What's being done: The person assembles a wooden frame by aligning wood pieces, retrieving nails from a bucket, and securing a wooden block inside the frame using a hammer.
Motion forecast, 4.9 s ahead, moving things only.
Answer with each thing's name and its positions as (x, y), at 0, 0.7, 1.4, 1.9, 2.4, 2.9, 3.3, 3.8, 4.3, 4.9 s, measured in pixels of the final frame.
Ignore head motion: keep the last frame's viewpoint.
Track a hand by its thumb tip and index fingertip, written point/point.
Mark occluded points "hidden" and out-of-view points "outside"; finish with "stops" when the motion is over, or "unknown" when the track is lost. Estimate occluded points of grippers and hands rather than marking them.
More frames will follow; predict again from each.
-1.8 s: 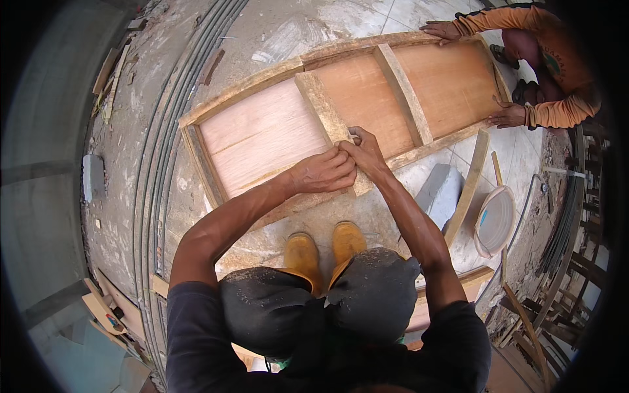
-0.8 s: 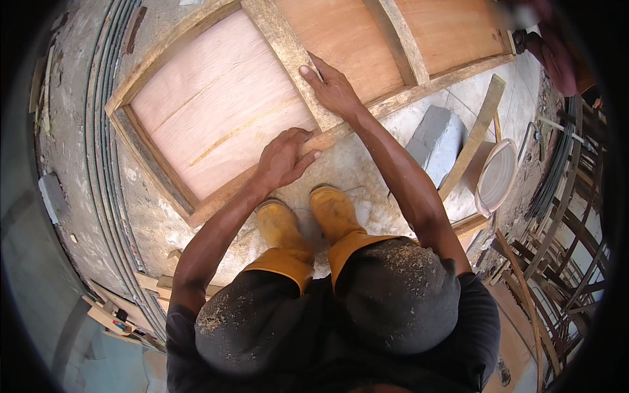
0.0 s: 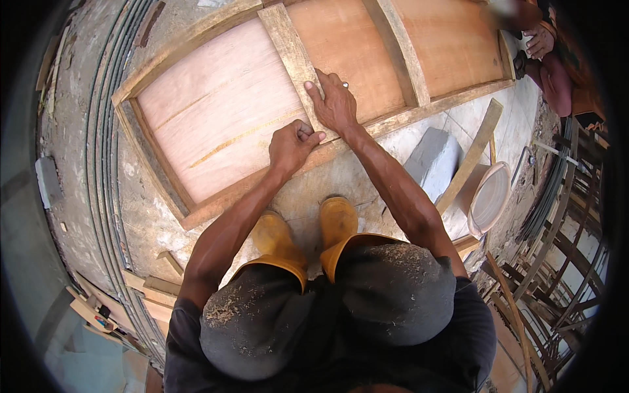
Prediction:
left hand: (323, 135)/(311, 137) (323, 160)/(317, 126) (240, 17)/outside (250, 11)/outside (251, 11)/outside (275, 23)/(244, 4) (274, 28)/(243, 9) (273, 26)/(243, 7) (277, 26)/(244, 4) (281, 21)/(242, 4)
right hand: (306, 83)/(315, 69) (323, 120)/(331, 101) (311, 136)/(331, 100) (323, 129)/(331, 102) (325, 131)/(331, 104) (358, 28)/(353, 48) outside/(328, 4) (329, 0)/(334, 21) (330, 15)/(330, 33) (268, 52)/(293, 22)

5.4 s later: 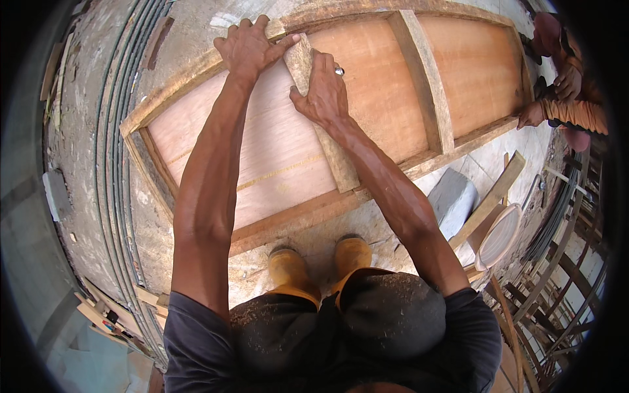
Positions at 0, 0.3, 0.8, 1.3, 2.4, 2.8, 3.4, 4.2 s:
left hand: (302, 42)/(265, 25) (297, 39)/(266, 21) (289, 38)/(263, 19) (288, 50)/(275, 15) (278, 41)/(275, 17) (277, 41)/(270, 17) (292, 39)/(283, 10) (295, 38)/(281, 11)
right hand: (293, 88)/(313, 51) (291, 86)/(316, 51) (299, 119)/(321, 76) (329, 113)/(346, 93) (321, 133)/(335, 90) (319, 133)/(332, 90) (318, 131)/(333, 90) (323, 104)/(347, 78)

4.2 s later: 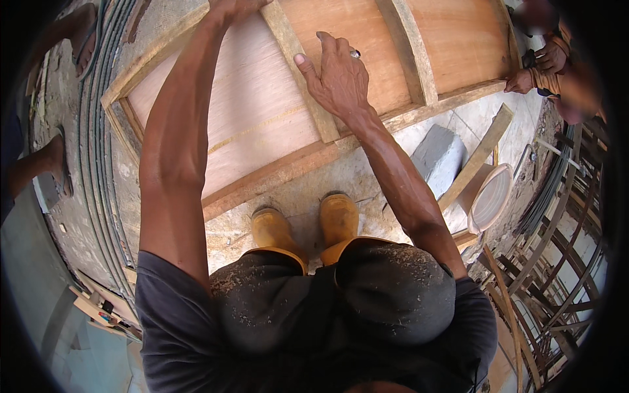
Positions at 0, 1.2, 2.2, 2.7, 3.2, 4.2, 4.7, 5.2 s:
short wooden crosspiece: (301, 69) (294, 63) (302, 58) (322, 56) (346, 46) (305, 55) (303, 51) (305, 58)
left hand: outside (248, 20)/outside (312, 164)/(316, 137) stops
right hand: (298, 55)/(323, 32) (319, 108)/(328, 83) (318, 114)/(335, 101) (356, 92)/(342, 81) (373, 90)/(369, 77) (320, 103)/(330, 78) (313, 100)/(328, 75) (309, 108)/(327, 81)

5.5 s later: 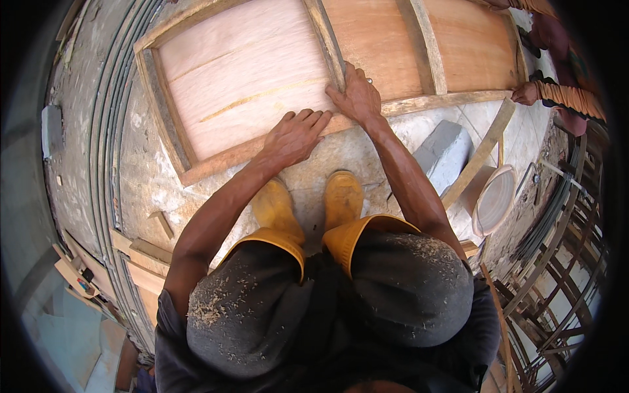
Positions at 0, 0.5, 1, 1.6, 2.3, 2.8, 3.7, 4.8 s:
short wooden crosspiece: (327, 41) (324, 36) (321, 35) (319, 29) (323, 34) (328, 44) (329, 55) (329, 46)
left hand: (322, 137)/(328, 114) (321, 138)/(328, 113) (321, 138)/(326, 112) (325, 134)/(328, 108) (299, 57)/(325, 36) (321, 70)/(327, 36) (326, 82)/(327, 44) (330, 81)/(330, 44)
right hand: (328, 88)/(345, 67) (330, 88)/(347, 76) (327, 83)/(355, 58) (330, 74)/(352, 55) (337, 74)/(346, 61) (348, 141)/(357, 102) (353, 142)/(355, 107) (355, 140)/(347, 94)

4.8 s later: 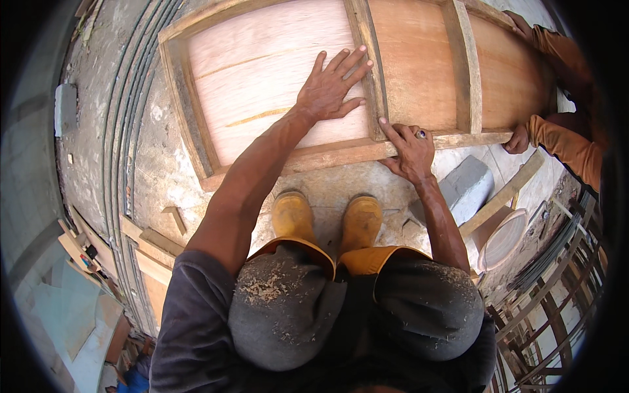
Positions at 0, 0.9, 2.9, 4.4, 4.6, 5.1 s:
short wooden crosspiece: (369, 61) (374, 65) (387, 68) stops
handful of steel nails: hidden hidden (478, 207) (515, 236) (500, 229) (440, 192)
left hand: (365, 100)/(371, 61) (361, 98)/(370, 60) (266, 172)/(260, 134) (359, 168)/(375, 130) (417, 203)/(417, 183) (435, 181)/(438, 157)
right hand: (382, 163)/(382, 118) (374, 160)/(385, 111) (476, 207)/(488, 196) (521, 238)/(520, 226) (506, 232)/(505, 215) (465, 189)/(444, 169)

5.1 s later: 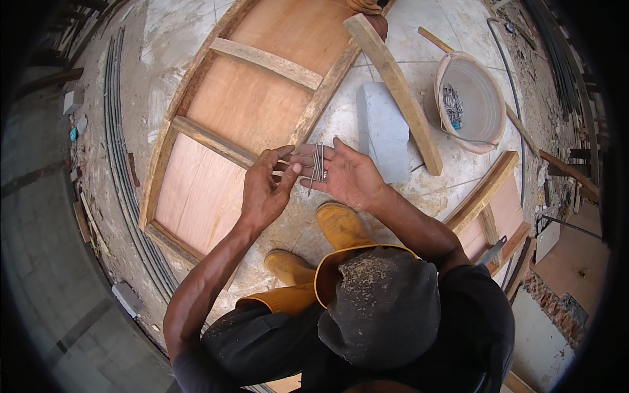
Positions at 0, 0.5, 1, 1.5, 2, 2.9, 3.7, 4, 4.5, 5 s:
handful of steel nails: (318, 164) (310, 179) (309, 183) (306, 188) (309, 189) (325, 192) (441, 166) hidden hidden hidden
single steel nail: hidden hidden hidden hidden hidden (296, 180) (226, 192) (201, 233) (219, 228) (234, 275)
left hand: (299, 165)/(292, 147) (302, 167)/(305, 154) (304, 164)/(305, 165) (297, 171)/(300, 165) (292, 184)/(303, 173) (285, 185)/(288, 177) (230, 203)/(232, 190) (211, 230)/(208, 224) (220, 220)/(221, 211) (232, 270)/(230, 264)
right hand: (337, 135)/(301, 149) (318, 154)/(295, 158) (307, 172)/(288, 176) (306, 173)/(287, 172) (310, 170)/(293, 171) (321, 177)/(304, 180) (430, 160)/(434, 153) (443, 225)/(448, 228) (456, 241)/(466, 239) (298, 175)/(291, 161)

